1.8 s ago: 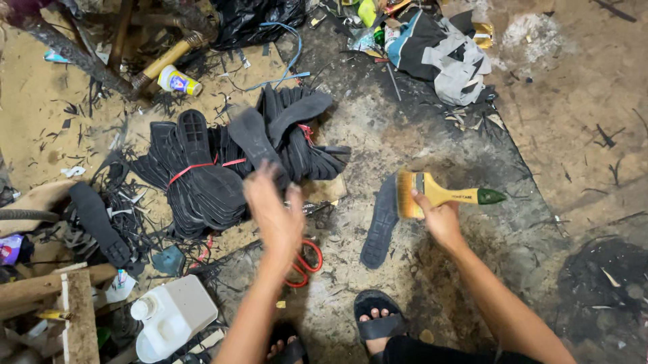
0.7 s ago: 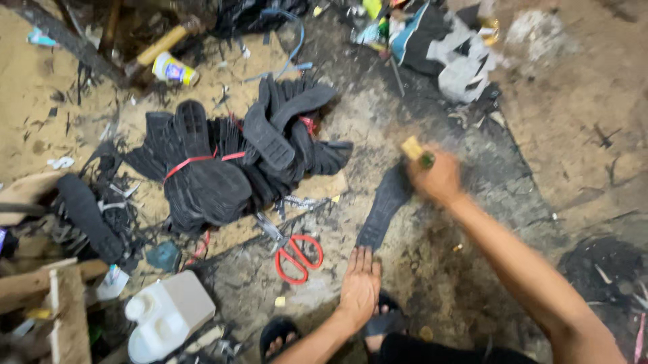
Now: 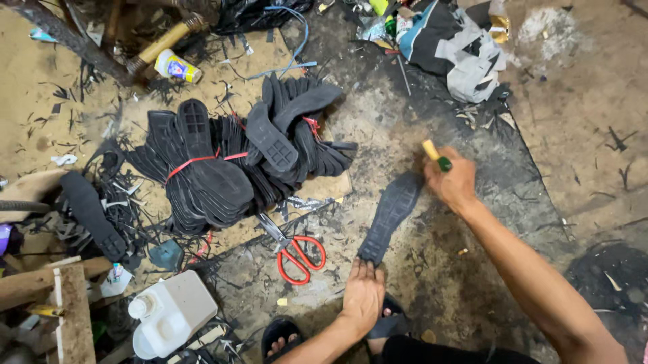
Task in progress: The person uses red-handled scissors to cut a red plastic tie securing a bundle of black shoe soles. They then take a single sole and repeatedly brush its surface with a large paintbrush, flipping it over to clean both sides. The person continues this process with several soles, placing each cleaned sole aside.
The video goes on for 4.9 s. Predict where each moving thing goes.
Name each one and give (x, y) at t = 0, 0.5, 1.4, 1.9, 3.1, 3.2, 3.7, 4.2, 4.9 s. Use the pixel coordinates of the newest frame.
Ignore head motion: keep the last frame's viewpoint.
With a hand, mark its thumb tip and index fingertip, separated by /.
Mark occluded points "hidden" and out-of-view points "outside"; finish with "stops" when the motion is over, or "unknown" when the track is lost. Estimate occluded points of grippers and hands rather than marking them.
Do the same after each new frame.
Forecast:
large paintbrush with green-tipped wooden handle: (434, 155) (376, 237) (473, 190) (430, 157) (515, 194) (511, 195) (515, 193) (515, 190) (426, 158)
black rubber shoe sole: (389, 217) (393, 214) (396, 197) (380, 205) (60, 179) (160, 193) (303, 136) (378, 196) (375, 213)
left hand: (386, 296)/(375, 266) (385, 307)/(376, 269) (387, 220)/(380, 209) (361, 263)/(359, 238) (145, 199)/(93, 194) (262, 203)/(224, 191) (284, 155)/(282, 131) (374, 246)/(387, 224) (351, 241)/(351, 228)
right hand: (415, 175)/(417, 162) (398, 206)/(382, 193) (454, 183)/(467, 186) (411, 170)/(411, 160) (489, 185)/(496, 179) (486, 184)/(493, 178) (495, 184)/(509, 176) (491, 183)/(504, 173) (415, 165)/(415, 163)

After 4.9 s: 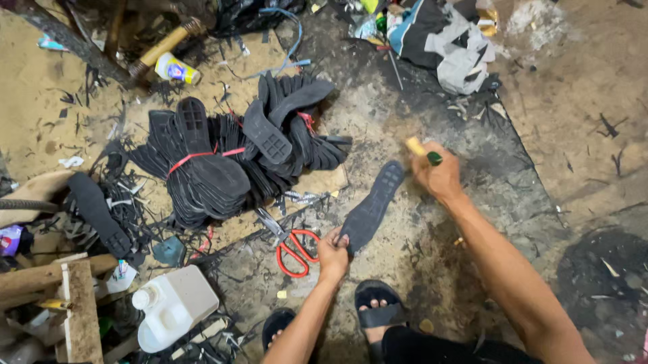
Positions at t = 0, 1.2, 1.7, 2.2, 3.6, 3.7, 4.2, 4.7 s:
large paintbrush with green-tipped wooden handle: (420, 151) (428, 159) (409, 150) (408, 181) (454, 164) (454, 162) (448, 173) (443, 192)
black rubber shoe sole: (373, 207) (389, 198) (387, 204) (388, 200) (186, 143) (107, 148) (104, 203) (104, 203)
black rubber shoe sole: (265, 131) (265, 131) (265, 131) (265, 131) (265, 131) (265, 131) (265, 131) (260, 107)
left hand: (349, 234)/(349, 222) (387, 297)/(376, 245) (385, 303)/(374, 248) (374, 288)/(369, 249) (139, 212)/(159, 199) (75, 225)/(104, 215) (206, 199)/(182, 184) (292, 127)/(263, 110)
right hand: (409, 158)/(410, 156) (416, 171)/(411, 164) (403, 156)/(404, 138) (395, 193)/(399, 177) (432, 164)/(442, 151) (432, 164)/(443, 150) (425, 175)/(432, 169) (428, 206)/(421, 194)

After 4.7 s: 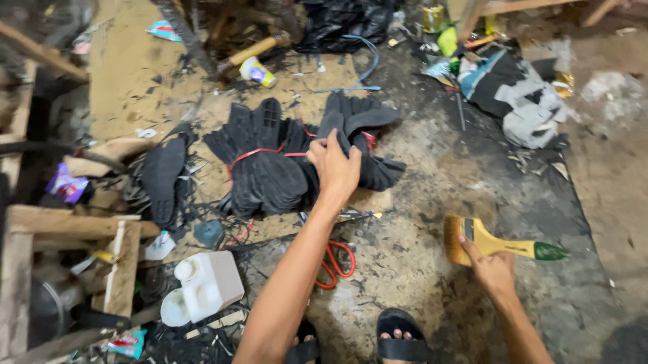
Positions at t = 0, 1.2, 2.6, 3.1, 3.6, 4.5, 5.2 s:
large paintbrush with green-tipped wooden handle: (486, 243) (444, 232) (454, 242) (455, 243) (458, 240) (400, 241) (399, 239)
black rubber shoe sole: (331, 123) (419, 215) stops
left hand: (357, 147)/(333, 127) (396, 264)/(395, 242) unknown
right hand: (467, 253)/(462, 239) (427, 232)/(432, 227) (432, 239)/(441, 232) (434, 243)/(441, 235) (437, 238)/(451, 228) (405, 226)/(402, 218) (404, 227)/(406, 214)

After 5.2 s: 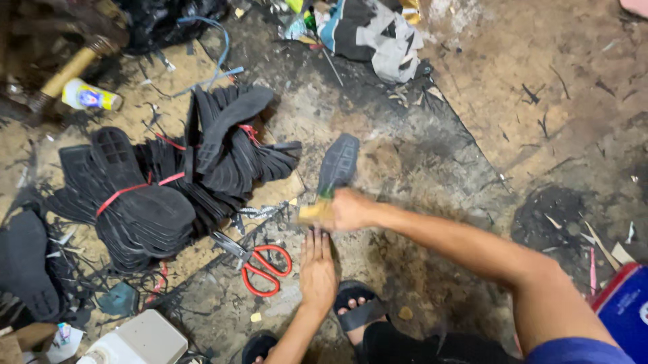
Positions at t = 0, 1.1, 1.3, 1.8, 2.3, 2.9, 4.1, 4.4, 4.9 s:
large paintbrush with green-tipped wooden handle: (317, 211) (324, 199) (352, 126) (331, 165) (390, 163) (422, 192) (388, 109) (411, 180) (452, 172)
black rubber shoe sole: (335, 176) (335, 175) (333, 186) (332, 188) (344, 158) (330, 178) (335, 179) (329, 176) (55, 291)
left hand: (328, 261)/(320, 232) (329, 264)/(320, 235) (329, 259)/(322, 233) (330, 258)/(323, 236) (348, 169)/(326, 146) (330, 210)/(312, 191) (336, 233)/(324, 215) (322, 200)/(318, 191) (201, 254)/(148, 253)
right hand: (316, 199)/(315, 185) (323, 193)/(324, 180) (341, 156)/(347, 149) (321, 177)/(325, 170) (377, 168)/(385, 156) (399, 195)/(407, 190) (366, 115)/(373, 109) (386, 181)/(390, 177) (426, 166)/(430, 160)

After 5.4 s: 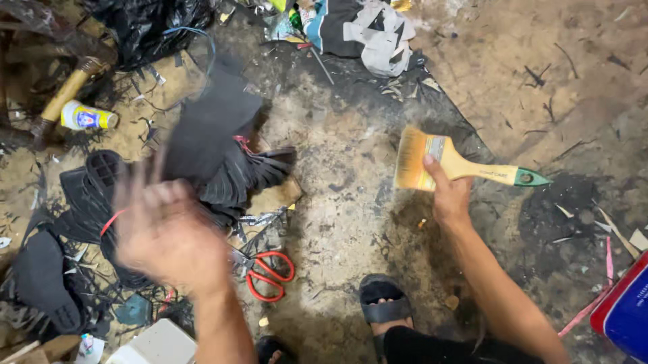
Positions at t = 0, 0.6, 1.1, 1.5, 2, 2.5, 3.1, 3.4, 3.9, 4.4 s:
large paintbrush with green-tipped wooden handle: (453, 165) (440, 164) (341, 133) (390, 135) (347, 187) (336, 173) (379, 110) (356, 177) (361, 151) (370, 162)
black rubber shoe sole: (211, 126) (336, 193) (327, 200) (339, 172) (341, 172) (338, 183) (339, 180) (327, 177) (219, 209) (40, 280)
left hand: (194, 210)/(179, 194) (329, 229)/(328, 211) (315, 233)/(313, 223) (349, 210)/(331, 185) (342, 244)/(332, 220) (338, 255)/(332, 225) (341, 234)/(327, 211) (320, 219)/(318, 207) (200, 245)/(199, 224) (165, 213)/(141, 200)
right hand: (429, 160)/(435, 149) (411, 161)/(413, 156) (335, 151)/(339, 144) (366, 141)/(372, 132) (339, 184)/(336, 176) (338, 172)/(335, 167) (362, 117)/(371, 107) (339, 185)/(342, 165) (345, 157)/(349, 145) (351, 173)/(356, 160)

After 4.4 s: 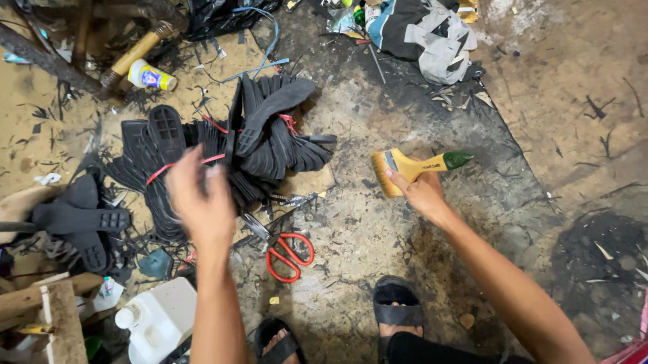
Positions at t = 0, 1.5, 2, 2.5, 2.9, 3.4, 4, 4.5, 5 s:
large paintbrush with green-tipped wooden handle: (409, 168) (384, 126) (377, 148) (358, 186) (434, 160) (447, 169) (360, 201) (377, 172) (450, 172)
black rubber shoe sole: (269, 107) (368, 181) (366, 186) (371, 175) (384, 155) (376, 179) stops
left hand: (209, 178)/(190, 161) (362, 256)/(355, 224) (363, 253)/(356, 224) (366, 250)/(358, 224) (387, 172)/(368, 147) (360, 209)/(346, 192) (361, 247)/(358, 219) (363, 246)/(359, 219) (360, 195)/(354, 187)
right hand: (388, 175)/(394, 164) (368, 154)/(373, 149) (372, 162)/(378, 157) (361, 172)/(370, 169) (421, 160)/(429, 154) (422, 171)/(427, 168) (363, 186)/(357, 178) (371, 178)/(371, 173) (426, 170)/(432, 166)

